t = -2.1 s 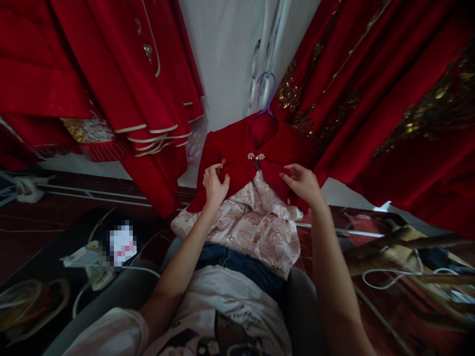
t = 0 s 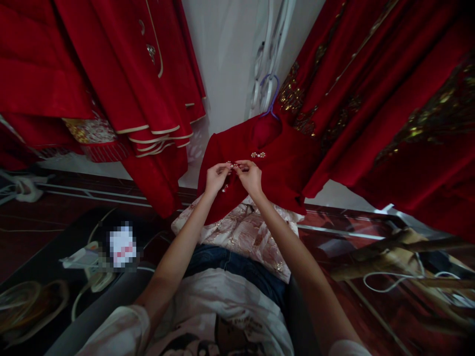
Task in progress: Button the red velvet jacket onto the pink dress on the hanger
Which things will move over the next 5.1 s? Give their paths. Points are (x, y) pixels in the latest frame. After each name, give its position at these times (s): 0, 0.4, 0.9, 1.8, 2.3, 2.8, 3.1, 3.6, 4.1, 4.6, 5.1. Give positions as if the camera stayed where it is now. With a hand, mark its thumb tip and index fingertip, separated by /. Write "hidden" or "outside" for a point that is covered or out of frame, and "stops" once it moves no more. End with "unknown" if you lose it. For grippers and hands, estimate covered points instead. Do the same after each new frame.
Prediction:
left hand: (231, 166)/(229, 165) (231, 168)/(227, 166) (231, 168)/(227, 165) (231, 170)/(228, 163) (230, 166)/(228, 165) (230, 171)/(227, 167) (232, 169)/(230, 165) (231, 168)/(229, 166) (232, 204)/(225, 189) (225, 201)/(225, 191) (232, 197)/(227, 191)
right hand: (237, 166)/(236, 163) (237, 169)/(235, 166) (237, 166)/(236, 164) (242, 165)/(241, 161) (242, 166)/(241, 163) (239, 168)/(237, 165) (236, 167)/(234, 165) (238, 168)/(235, 165) (258, 196)/(257, 186) (268, 186)/(268, 184) (260, 190)/(261, 185)

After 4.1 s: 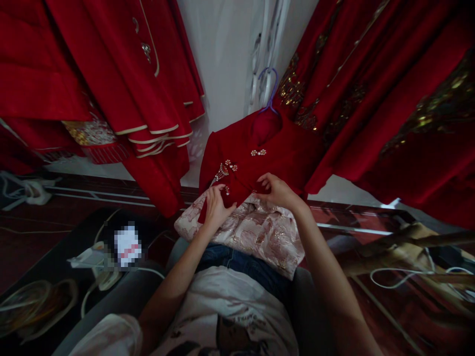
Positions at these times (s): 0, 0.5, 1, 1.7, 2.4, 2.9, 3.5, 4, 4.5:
left hand: (233, 202)/(226, 188) (226, 199)/(226, 189) (232, 195)/(228, 189) (234, 193)/(231, 188) (234, 195)/(233, 190) (233, 195)/(228, 189) (237, 194)/(234, 192) (233, 181)/(231, 177) (231, 169)/(234, 169)
right hand: (259, 193)/(258, 184) (270, 183)/(269, 181) (261, 187)/(262, 182) (238, 190)/(244, 183) (238, 189)/(237, 186) (246, 183)/(244, 179) (270, 170)/(267, 167) stops

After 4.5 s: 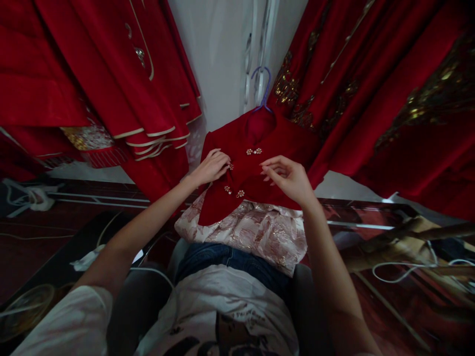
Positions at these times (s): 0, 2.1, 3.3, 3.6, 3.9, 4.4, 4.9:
red velvet jacket: (252, 161) (261, 137) (254, 155) stops
pink brocade dress: (246, 227) (252, 207) stops
left hand: (228, 168)/(231, 168) (232, 132)/(223, 133) (229, 163)/(221, 171) (255, 164)/(251, 167) (256, 178)/(254, 178) (256, 184)/(253, 184) (243, 151)/(244, 157)
right hand: (265, 169)/(263, 166) (294, 141)/(314, 142) (304, 155)/(304, 158) (298, 145)/(295, 149) (331, 159)/(326, 159) (327, 139)/(323, 141) (309, 124)/(310, 127)

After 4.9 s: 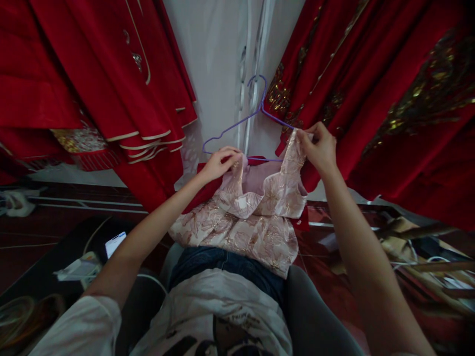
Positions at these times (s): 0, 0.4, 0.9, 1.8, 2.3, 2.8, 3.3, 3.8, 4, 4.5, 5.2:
red velvet jacket: (252, 161) (252, 161) (252, 161) (204, 186) (198, 184) (206, 175) (223, 170) (217, 167) (219, 168) (225, 167) (228, 166)
pink brocade dress: (249, 214) (247, 212) (247, 212) (246, 211) (248, 211) (251, 210) (249, 213) (247, 212) (247, 213) (242, 225) (242, 225)
left hand: (239, 156)/(240, 161) (192, 154)/(194, 159) (192, 151)/(195, 155) (199, 150)/(202, 159) (206, 154)/(204, 162) (228, 122)/(222, 124) (239, 128)/(235, 129) (230, 129)/(230, 127) (232, 132)/(233, 130) (235, 134)/(236, 132) (238, 136)/(239, 136)
right hand: (300, 131)/(301, 134) (301, 131)/(303, 134) (302, 130)/(304, 134) (295, 134)/(297, 138) (297, 132)/(298, 134) (301, 129)/(304, 133) (276, 138)/(285, 143) (263, 143)/(270, 144) (269, 136)/(275, 137) (298, 125)/(293, 125) (316, 131)/(311, 128)

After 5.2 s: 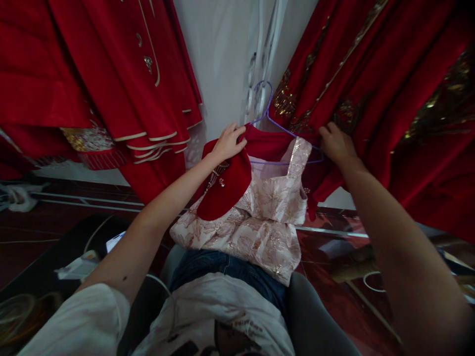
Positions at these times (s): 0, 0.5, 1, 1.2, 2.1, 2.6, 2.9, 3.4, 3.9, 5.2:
red velvet jacket: (234, 170) (235, 171) (248, 164) (252, 159) (254, 160) stops
left hand: (243, 140)/(245, 140) (243, 141)/(245, 139) (245, 141)/(245, 137) (245, 155)/(244, 148) (250, 170)/(245, 164) (253, 171)/(252, 168) (255, 172)/(253, 168) (255, 171)/(254, 168) (257, 172)/(257, 169) (258, 172)/(255, 174)
right hand: (322, 138)/(317, 134) (320, 159)/(316, 155) (263, 167)/(263, 162) (271, 167)/(269, 164) (257, 169)/(260, 163) (261, 167)/(260, 162) (259, 169)/(259, 161) (260, 169)/(260, 163) stops

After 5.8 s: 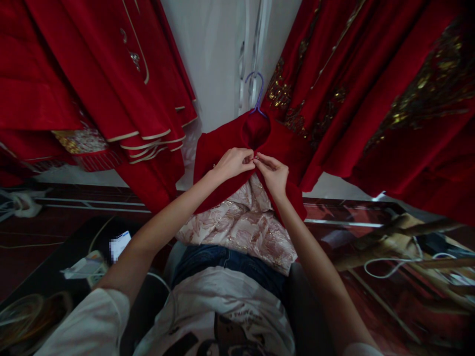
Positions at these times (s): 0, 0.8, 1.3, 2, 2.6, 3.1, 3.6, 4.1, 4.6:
red velvet jacket: (252, 153) (252, 152) (252, 152) (251, 152) (249, 162) stops
left hand: (253, 165)/(252, 166) (254, 163)/(252, 164) (253, 163)/(252, 165) (246, 165)/(250, 159) (259, 175)/(266, 175) (241, 174)/(243, 181) (219, 170)/(215, 165) (222, 161)/(220, 164) (224, 168)/(223, 165)
right hand: (256, 161)/(257, 154) (257, 159)/(258, 152) (257, 160)/(259, 150) (253, 178)/(256, 156) (277, 171)/(270, 168) (243, 183)/(245, 177) (247, 190)/(249, 177) (231, 173)/(235, 166) (227, 168)/(226, 164)

